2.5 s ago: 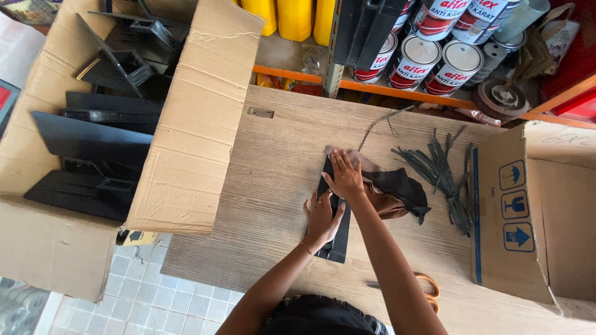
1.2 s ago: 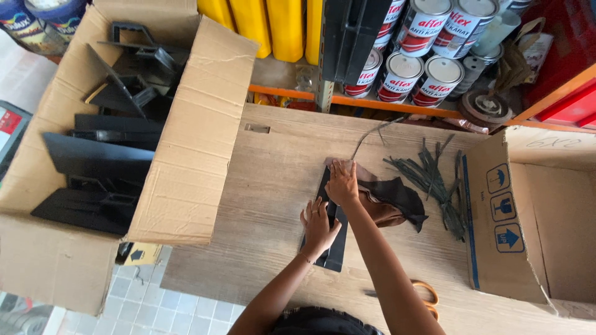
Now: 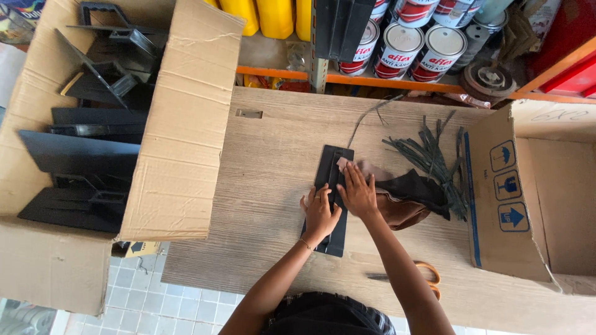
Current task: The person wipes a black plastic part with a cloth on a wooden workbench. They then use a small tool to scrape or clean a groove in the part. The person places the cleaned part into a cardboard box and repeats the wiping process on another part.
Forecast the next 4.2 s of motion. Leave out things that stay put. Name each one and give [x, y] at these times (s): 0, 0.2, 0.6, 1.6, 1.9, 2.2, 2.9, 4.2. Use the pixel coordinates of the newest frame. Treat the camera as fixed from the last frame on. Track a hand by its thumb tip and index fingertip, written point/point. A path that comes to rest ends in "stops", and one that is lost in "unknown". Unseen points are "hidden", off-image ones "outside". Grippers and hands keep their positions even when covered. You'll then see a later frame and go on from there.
brown and black cloth: [406, 195] [401, 189] [395, 186] [382, 175] [397, 184] [404, 195] [404, 188] [400, 187]
right hand: [337, 186]/[344, 168] [339, 161]/[346, 149] [331, 167]/[339, 151] [313, 168]/[324, 144] [338, 167]/[347, 147] [341, 194]/[342, 175] [340, 168]/[347, 151] [340, 161]/[346, 146]

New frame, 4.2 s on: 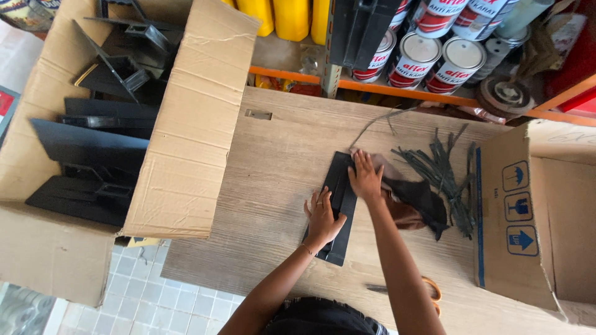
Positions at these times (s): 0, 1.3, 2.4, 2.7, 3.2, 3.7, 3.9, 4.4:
brown and black cloth: [408, 199] [416, 207] [400, 204] [397, 209] [390, 197] stops
right hand: [349, 168]/[355, 153] [368, 178]/[367, 164] [346, 189]/[344, 175] [348, 198]/[343, 190] [335, 174]/[339, 155] [335, 202]/[328, 187] [335, 188]/[332, 172] [340, 177]/[351, 158]

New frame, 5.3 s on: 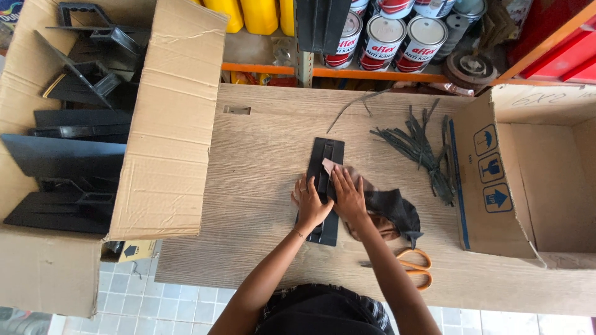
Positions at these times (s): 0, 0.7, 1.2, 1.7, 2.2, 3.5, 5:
brown and black cloth: [384, 208] [386, 207] [385, 204] [377, 191] [389, 203] [371, 175] [368, 164]
right hand: [329, 200]/[332, 170] [332, 203]/[328, 176] [338, 187]/[330, 165] [335, 174]/[331, 152] [342, 196]/[330, 178] [320, 161]/[322, 142] [309, 153]/[315, 139]

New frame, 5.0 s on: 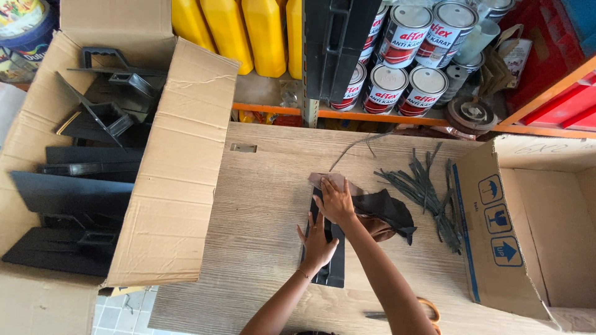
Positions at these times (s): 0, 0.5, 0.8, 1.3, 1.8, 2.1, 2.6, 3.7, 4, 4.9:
brown and black cloth: [374, 210] [374, 212] [373, 212] [387, 218] [391, 256] [395, 265] [383, 228] [384, 227] [382, 224] [405, 274]
left hand: [336, 240]/[322, 211] [336, 239]/[322, 214] [335, 240]/[320, 212] [335, 237]/[322, 214] [335, 228]/[323, 213] [333, 226]/[324, 213] [334, 228]/[323, 212] stops
right hand: [314, 197]/[321, 182] [312, 202]/[321, 187] [312, 193]/[323, 177] [330, 201]/[336, 185] [332, 280]/[331, 258] [337, 280]/[334, 258] [337, 194]/[341, 181] [350, 177]/[350, 179] [337, 178]/[339, 178] [351, 242]/[346, 235]

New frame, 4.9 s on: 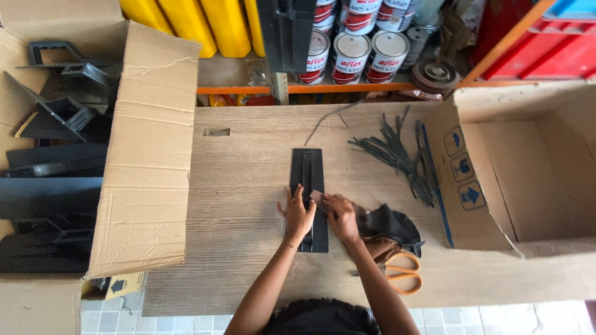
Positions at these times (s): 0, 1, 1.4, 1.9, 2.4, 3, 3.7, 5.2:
single dark twist tie: hidden hidden hidden [403, 196] [356, 203] [312, 217] [315, 207] [305, 220]
bundle of dark twist ties: [398, 156] [391, 150] [381, 164] [389, 176] [386, 181] stops
left hand: [312, 201]/[302, 188] [393, 198]/[394, 181] [373, 208]/[380, 201] [383, 197]/[386, 196] [348, 182]/[363, 184] [298, 200]/[317, 202] [296, 210]/[297, 207] [288, 209]/[288, 209]
right hand: [330, 208]/[324, 202] [393, 181]/[401, 169] [386, 183]/[395, 171] [406, 194]/[407, 188] [373, 235]/[369, 228] [348, 230]/[350, 216] [330, 207]/[333, 208] [321, 227]/[320, 223]

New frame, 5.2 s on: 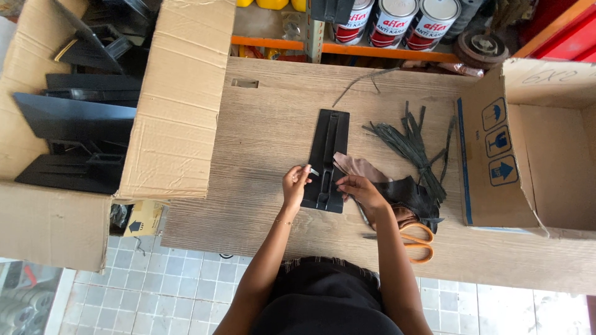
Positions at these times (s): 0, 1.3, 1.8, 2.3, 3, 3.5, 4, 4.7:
left hand: [309, 167]/[309, 167] [329, 171]/[327, 171] [328, 171]/[329, 166] [333, 171]/[329, 166] [325, 169]/[314, 153] [331, 175]/[313, 157] [323, 167]/[304, 146] [321, 181]/[315, 152]
right hand: [340, 187]/[339, 184] [325, 174]/[325, 171] [329, 170]/[331, 168] [329, 172]/[330, 172] [323, 175]/[320, 172] [324, 174]/[325, 174] [322, 177]/[323, 172] [329, 173]/[329, 171]

